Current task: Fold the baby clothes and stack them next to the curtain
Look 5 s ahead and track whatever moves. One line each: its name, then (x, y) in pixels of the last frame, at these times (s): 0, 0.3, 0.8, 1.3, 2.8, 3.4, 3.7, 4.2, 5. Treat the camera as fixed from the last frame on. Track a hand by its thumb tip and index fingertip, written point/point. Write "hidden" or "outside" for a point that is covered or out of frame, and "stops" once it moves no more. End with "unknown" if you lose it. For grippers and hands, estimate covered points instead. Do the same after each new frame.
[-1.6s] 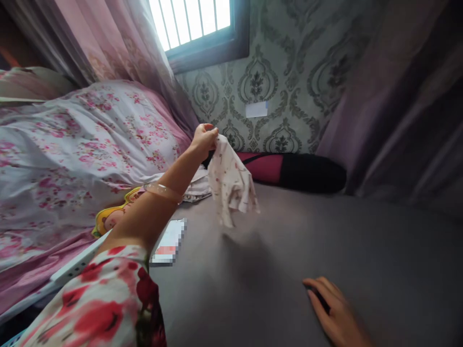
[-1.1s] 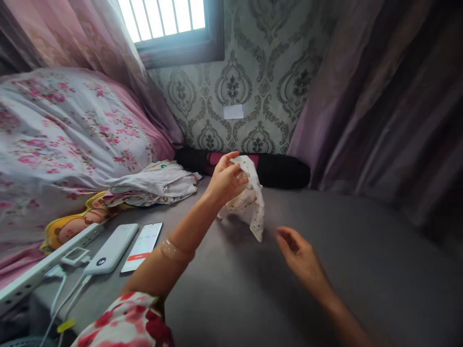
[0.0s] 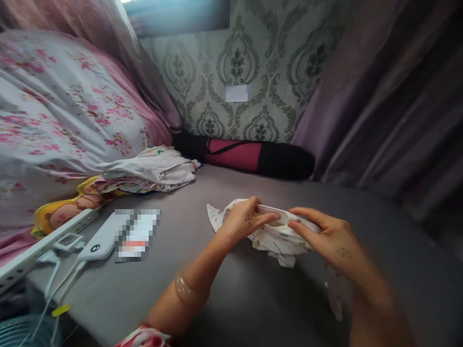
white printed baby shirt: (281, 236) (281, 240) (278, 229) (288, 231) (284, 229) (275, 221) (280, 216) (282, 219) (291, 228)
left hand: (278, 217)/(264, 212) (274, 214)/(263, 215) (250, 191)/(249, 193) (265, 245)/(259, 224) (259, 206)/(258, 204) (252, 183)/(249, 183) (254, 161)/(245, 162) (254, 166)/(248, 168) (262, 164)/(257, 170)
right hand: (293, 221)/(291, 213) (294, 219)/(290, 213) (302, 206)/(298, 208) (311, 201)/(308, 204) (310, 203)/(307, 208) (318, 196)/(310, 196) (344, 180)/(333, 181) (340, 181)/(326, 183) (349, 185)/(335, 188)

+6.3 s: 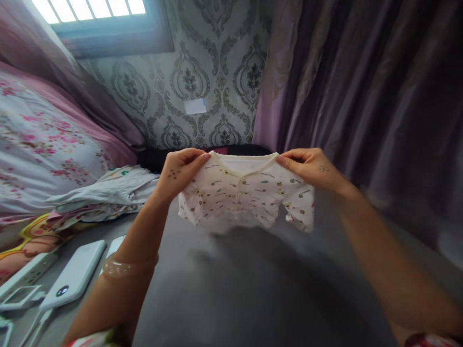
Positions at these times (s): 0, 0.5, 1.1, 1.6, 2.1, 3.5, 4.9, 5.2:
white printed baby shirt: (242, 191) (240, 244) (240, 273) (238, 246) (236, 229) (240, 227) (235, 223) (235, 223)
left hand: (211, 156)/(209, 159) (196, 178)/(191, 190) (219, 215)/(216, 221) (220, 202)/(216, 204) (222, 192)/(219, 196) (243, 199)/(246, 198) (261, 208)/(261, 200) (268, 203)/(265, 199)
right hand: (277, 159)/(275, 164) (282, 180)/(279, 186) (258, 217)/(260, 222) (254, 204)/(256, 206) (254, 195)/(255, 196) (281, 206)/(287, 214) (307, 224)/(306, 224) (303, 207)/(304, 208)

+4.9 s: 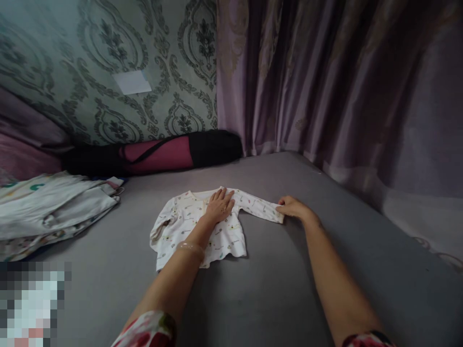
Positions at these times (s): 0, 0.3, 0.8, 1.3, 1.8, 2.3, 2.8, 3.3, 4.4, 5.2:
left hand: (232, 201)/(232, 192) (238, 195)/(236, 189) (244, 199)/(235, 188) (244, 199)/(234, 188) (241, 200)/(234, 189) (243, 199)/(234, 189) (186, 196)/(185, 193) (158, 220)/(155, 228) (116, 238)/(120, 233) (112, 222)/(113, 213)
right hand: (278, 209)/(277, 209) (274, 193)/(274, 193) (279, 194)/(279, 194) (264, 193)/(261, 190) (240, 199)/(246, 192) (271, 205)/(277, 196) (272, 204)/(278, 196) (198, 208)/(195, 200) (173, 210)/(175, 198) (170, 212)/(172, 199)

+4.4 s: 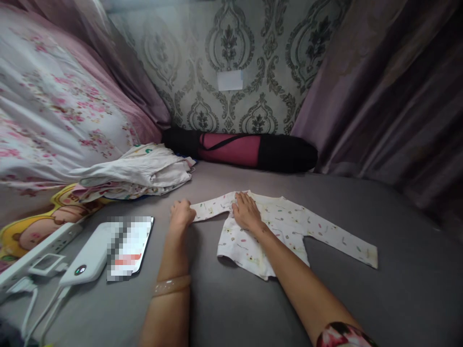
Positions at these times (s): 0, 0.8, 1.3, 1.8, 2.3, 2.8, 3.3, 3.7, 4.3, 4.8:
left hand: (188, 210)/(189, 207) (187, 196)/(189, 189) (190, 199)/(191, 199) (187, 201)/(190, 197) (202, 195)/(205, 190) (225, 203)/(221, 195) (199, 201)/(197, 195) (200, 200)/(196, 192) (211, 223)/(203, 235) (219, 250)/(217, 249)
right hand: (234, 205)/(236, 194) (231, 206)/(233, 194) (228, 203)/(232, 194) (232, 201)/(233, 192) (230, 202)/(233, 192) (230, 201)/(233, 191) (230, 201)/(232, 191) (239, 198)/(241, 190) (309, 264)/(307, 264) (308, 284)/(302, 270)

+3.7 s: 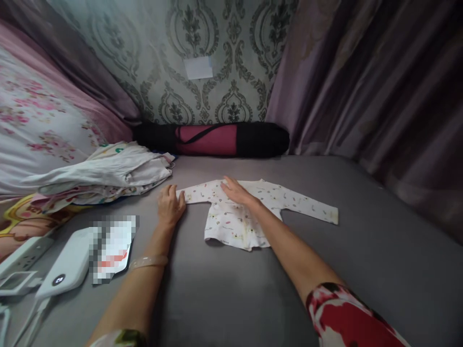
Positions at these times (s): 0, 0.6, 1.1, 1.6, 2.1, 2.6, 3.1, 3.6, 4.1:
left hand: (183, 192)/(178, 185) (196, 212)/(190, 224) (206, 233)/(204, 234) (205, 234)/(206, 216) (212, 230)/(211, 220) (207, 235)/(209, 230) (259, 241)/(260, 238) (294, 254)/(289, 254) (293, 243)/(292, 248)
right hand: (221, 184)/(223, 177) (286, 230)/(284, 231) (285, 246)/(280, 236) (286, 240)/(279, 236) (285, 243)/(279, 237) (294, 249)/(287, 251) (296, 224)/(289, 223) (289, 208)/(282, 208) (291, 205)/(281, 204)

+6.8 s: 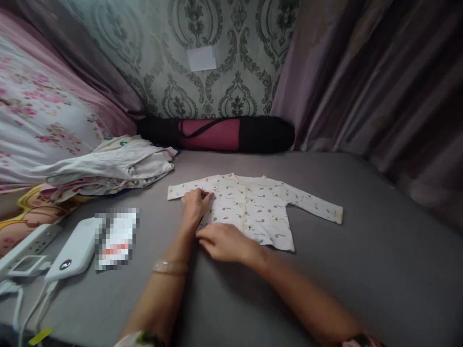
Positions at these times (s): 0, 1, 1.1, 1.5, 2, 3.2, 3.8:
left hand: (211, 193)/(207, 196) (232, 216)/(224, 200) (232, 216)/(225, 200) (233, 222)/(237, 221) (244, 251)/(239, 238) (224, 222)/(225, 227) (208, 225)/(200, 232)
right hand: (204, 237)/(201, 238) (257, 219)/(260, 203) (257, 220)/(260, 203) (248, 235)/(245, 228) (251, 218)/(253, 229) (252, 228)/(256, 240) (284, 242)/(294, 247)

